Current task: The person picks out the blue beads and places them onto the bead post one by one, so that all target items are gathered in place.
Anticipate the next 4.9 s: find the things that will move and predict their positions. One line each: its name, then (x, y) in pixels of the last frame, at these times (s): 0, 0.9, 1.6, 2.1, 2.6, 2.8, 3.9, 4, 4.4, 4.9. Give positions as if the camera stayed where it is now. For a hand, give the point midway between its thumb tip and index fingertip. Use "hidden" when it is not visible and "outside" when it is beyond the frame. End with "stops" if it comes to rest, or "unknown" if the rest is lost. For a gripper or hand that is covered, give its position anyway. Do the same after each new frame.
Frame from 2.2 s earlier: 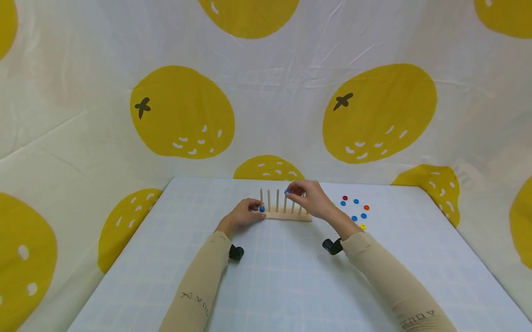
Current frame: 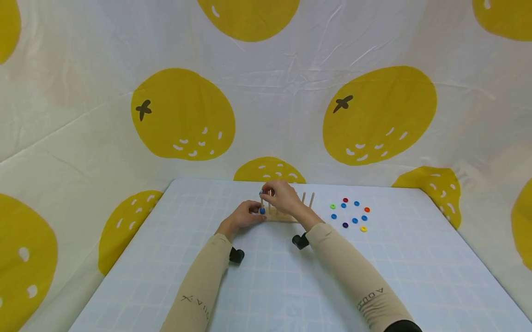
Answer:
blue bead: (262, 194) (263, 207) stops
right hand: (259, 196) (281, 195) (314, 196) (339, 202) (360, 208) (365, 211) (366, 219) (366, 220) (367, 220) (364, 213)

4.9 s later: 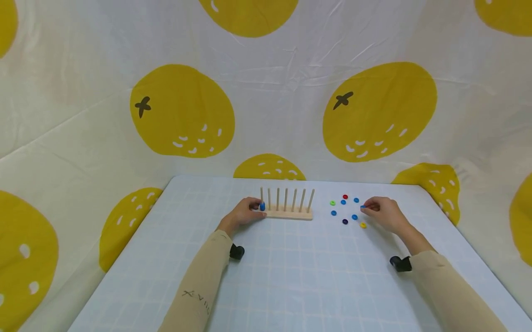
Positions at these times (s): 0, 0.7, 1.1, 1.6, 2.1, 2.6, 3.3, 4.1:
blue bead: (363, 207) (337, 201) (324, 201) (309, 199) (296, 197) (286, 194) (271, 186) (262, 186)
right hand: (363, 210) (338, 205) (325, 205) (308, 203) (295, 202) (285, 199) (269, 191) (260, 188)

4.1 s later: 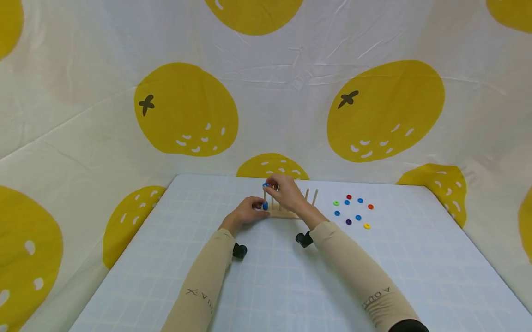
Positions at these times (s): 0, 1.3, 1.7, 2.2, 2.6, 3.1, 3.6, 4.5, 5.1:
blue bead: (265, 185) (265, 201) stops
right hand: (263, 188) (272, 191) (289, 191) (318, 195) (336, 196) (357, 194) (363, 197) (363, 202) (365, 198)

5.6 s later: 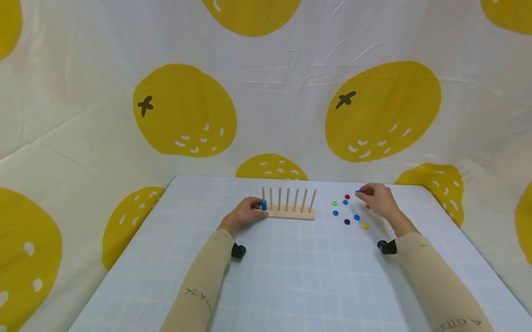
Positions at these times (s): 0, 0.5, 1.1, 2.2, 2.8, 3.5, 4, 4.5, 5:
blue bead: (357, 192) (348, 194) (329, 193) (299, 188) (279, 187) (264, 186) (264, 187) (264, 200) (264, 200)
right hand: (359, 194) (349, 196) (330, 197) (298, 192) (277, 190) (261, 188) (262, 189) (262, 191) (270, 189)

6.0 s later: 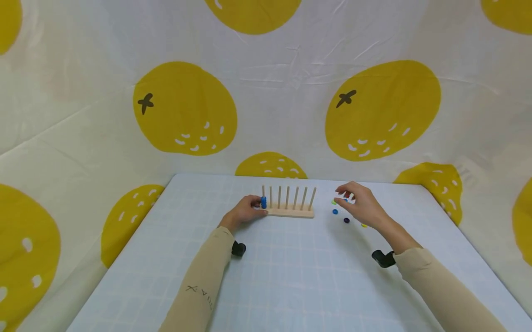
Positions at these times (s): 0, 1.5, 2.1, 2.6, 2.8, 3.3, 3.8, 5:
blue bead: hidden (356, 216) (356, 215) (352, 204) (344, 201) (323, 197) (305, 191) (268, 181)
right hand: (336, 198) (358, 218) (357, 217) (352, 206) (345, 205) (323, 201) (304, 195) (266, 185)

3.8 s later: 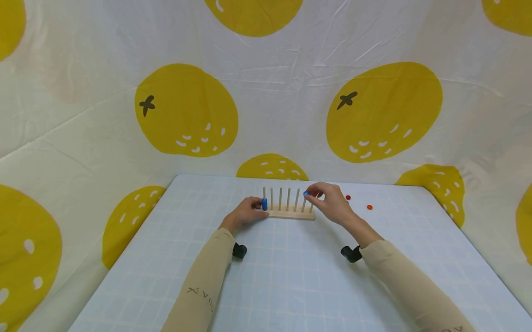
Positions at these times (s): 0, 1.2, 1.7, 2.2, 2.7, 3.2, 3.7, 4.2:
blue bead: (306, 193) (269, 183) (265, 184) (264, 185) (264, 188) (265, 198) stops
right hand: (305, 197) (267, 186) (262, 187) (261, 187) (262, 191) (263, 192) (274, 189) (304, 193)

